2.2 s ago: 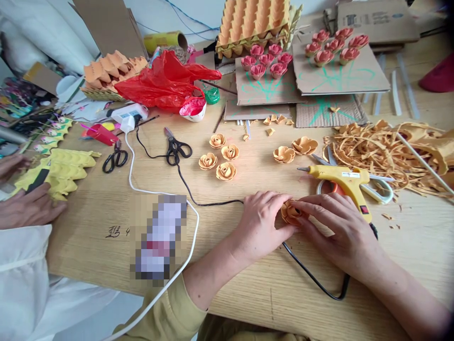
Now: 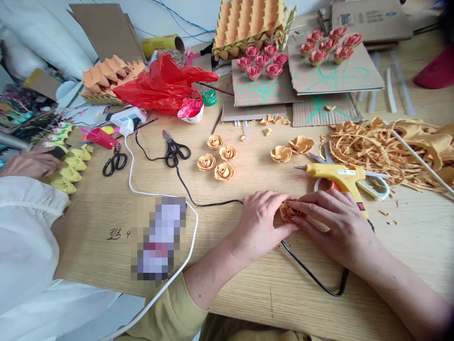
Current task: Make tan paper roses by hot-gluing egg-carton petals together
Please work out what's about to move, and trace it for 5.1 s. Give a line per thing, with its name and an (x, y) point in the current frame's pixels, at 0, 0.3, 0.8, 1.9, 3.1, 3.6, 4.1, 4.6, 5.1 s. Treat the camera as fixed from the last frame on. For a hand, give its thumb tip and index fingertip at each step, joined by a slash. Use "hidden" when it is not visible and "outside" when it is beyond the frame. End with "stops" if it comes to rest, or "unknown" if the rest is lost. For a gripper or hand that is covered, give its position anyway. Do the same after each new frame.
tan egg-carton rose: (288, 210) (289, 210) (292, 212) (289, 211) (282, 205) (256, 163) stops
tan egg-carton petal cup: (281, 155) (281, 155) (281, 155) (281, 155) (281, 155) (281, 155) (281, 155) (273, 158) (259, 208)
tan lobed petal piece: (281, 152) (281, 152) (281, 152) (281, 152) (281, 152) (281, 152) (281, 152) (274, 155) (259, 205)
left hand: (298, 226)/(294, 201) (299, 226)/(294, 201) (299, 229)/(294, 199) (300, 228)/(295, 201) (282, 213)/(281, 189) (256, 172)/(253, 156) (271, 167)/(284, 146) (272, 167)/(280, 147) (259, 216)/(267, 192)
right hand: (295, 218)/(286, 206) (296, 217)/(287, 204) (307, 212)/(296, 200) (294, 218)/(287, 207) (346, 200)/(333, 192) (350, 190)/(337, 185) (358, 189)/(342, 184) (359, 189)/(344, 183) (294, 220)/(293, 225)

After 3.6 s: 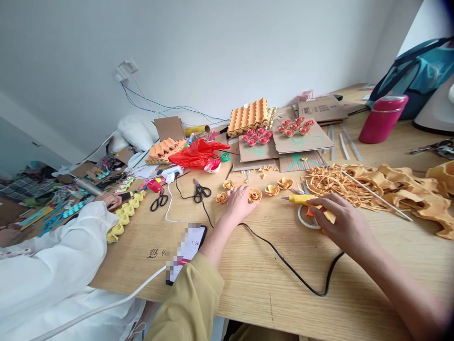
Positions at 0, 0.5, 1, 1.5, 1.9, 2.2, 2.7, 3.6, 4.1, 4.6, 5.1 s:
tan egg-carton petal cup: (272, 191) (272, 191) (267, 192) (259, 227) (255, 238) (257, 236) (277, 221) (275, 221) (263, 214) (258, 212) (258, 212)
tan lobed petal piece: (272, 189) (272, 189) (267, 190) (259, 225) (254, 237) (257, 234) (277, 219) (291, 216) (290, 219) (287, 229) (283, 220)
yellow hot glue gun: (309, 199) (309, 199) (309, 199) (309, 199) (309, 199) (309, 199) (309, 199) (309, 199) (309, 199) (309, 199) (317, 204)
left hand: (257, 203)/(254, 192) (267, 199)/(274, 184) (268, 199)/(271, 185) (260, 234)/(264, 215) (255, 247)/(259, 237) (261, 247)/(261, 238) (280, 231)/(280, 214) (278, 231)/(276, 215) (271, 222)/(268, 204) (292, 239)/(292, 218) (288, 230)/(284, 212)
right hand: (311, 208)/(306, 206) (312, 205)/(307, 204) (314, 206)/(308, 204) (284, 235)/(285, 240) (309, 214)/(311, 220) (378, 188)/(382, 195) (337, 198)/(329, 195) (296, 216)/(302, 222) (296, 218)/(299, 222) (293, 223)/(290, 226) (313, 214)/(328, 215)

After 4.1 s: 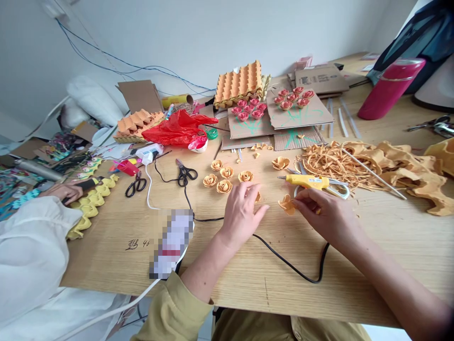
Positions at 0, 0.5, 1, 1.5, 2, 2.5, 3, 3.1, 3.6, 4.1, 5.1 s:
tan lobed petal piece: (287, 203) (284, 214) (280, 205) (281, 204) (290, 213) (292, 219) (290, 215) (286, 212) (284, 221) stops
left hand: (266, 206)/(263, 187) (290, 224)/(289, 202) (287, 215)/(282, 196) (287, 213)/(278, 196) (295, 226)/(290, 207) (293, 222)/(285, 213) (292, 220)/(285, 213) (289, 216)/(282, 210) (284, 224)/(285, 219) (279, 223)/(280, 220) (279, 224)/(281, 223)
right hand: (294, 202)/(296, 205) (291, 208)/(288, 210) (310, 196)/(324, 196) (314, 193)/(321, 193) (291, 208)/(293, 210) (295, 207)/(297, 215) (299, 204)/(296, 206) (301, 209)/(297, 208) (288, 222)/(284, 223) (287, 219)/(282, 221) (289, 221)/(286, 225)

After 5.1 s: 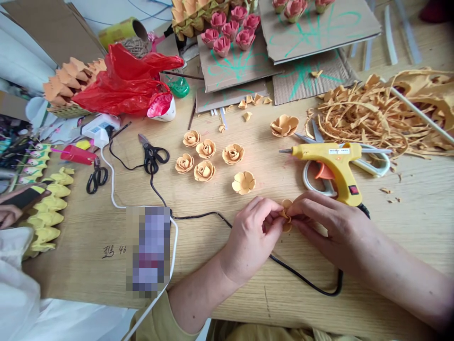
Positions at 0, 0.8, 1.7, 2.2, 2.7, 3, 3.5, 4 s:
tan lobed petal piece: (286, 216) (287, 217) (290, 213) (291, 208) (280, 204) (268, 202) (255, 194) (246, 193)
yellow hot glue gun: (335, 158) (335, 158) (335, 158) (335, 158) (347, 148) (391, 134) (397, 162) hidden
left hand: (281, 219)/(285, 219) (284, 222)/(288, 219) (286, 222)/(291, 220) (282, 219)/(292, 216) (270, 214)/(282, 213) (266, 210)/(270, 210) (256, 205)/(259, 204) (245, 203)/(247, 202)
right hand: (296, 217)/(292, 224) (297, 216)/(291, 224) (297, 214)/(296, 223) (345, 176)/(359, 175) (351, 170)/(353, 181) (407, 163)/(369, 168) (398, 189)/(350, 204) unknown

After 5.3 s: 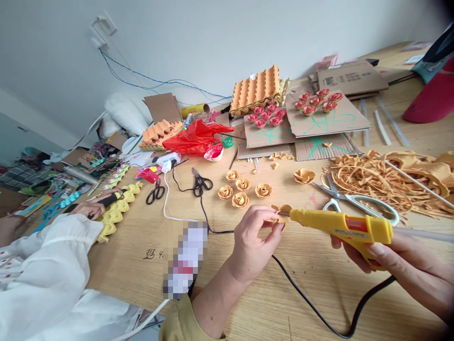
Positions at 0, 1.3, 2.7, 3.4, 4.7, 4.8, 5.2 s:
tan lobed petal piece: (279, 215) (286, 217) (310, 247) (301, 241) (305, 245) stops
yellow hot glue gun: (349, 230) (377, 192) (347, 200) stops
left hand: (279, 223)/(281, 220) (281, 225)/(283, 217) (302, 253)/(307, 247) (296, 249)/(298, 244) (302, 251)/(304, 246) stops
right hand: (360, 246)/(337, 248) (380, 208)/(373, 201) (356, 212)/(348, 202) (336, 234)/(332, 231) (311, 247)/(313, 254) (312, 247)/(315, 254) (312, 246)/(318, 255)

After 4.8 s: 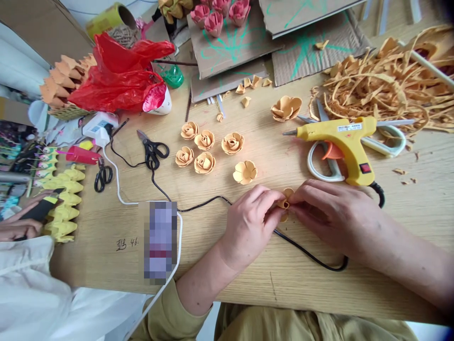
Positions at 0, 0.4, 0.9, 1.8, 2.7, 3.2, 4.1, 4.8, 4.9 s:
tan lobed petal piece: (285, 204) (286, 203) (285, 204) (282, 202) (278, 201) (276, 198) (276, 199) stops
left hand: (282, 209)/(285, 204) (284, 211)/(287, 204) (277, 207)/(287, 204) (280, 211)/(281, 208) (278, 207)/(278, 206) stops
right hand: (293, 205)/(296, 211) (293, 204)/(300, 212) (294, 202)/(299, 212) (341, 198)/(344, 205) unknown

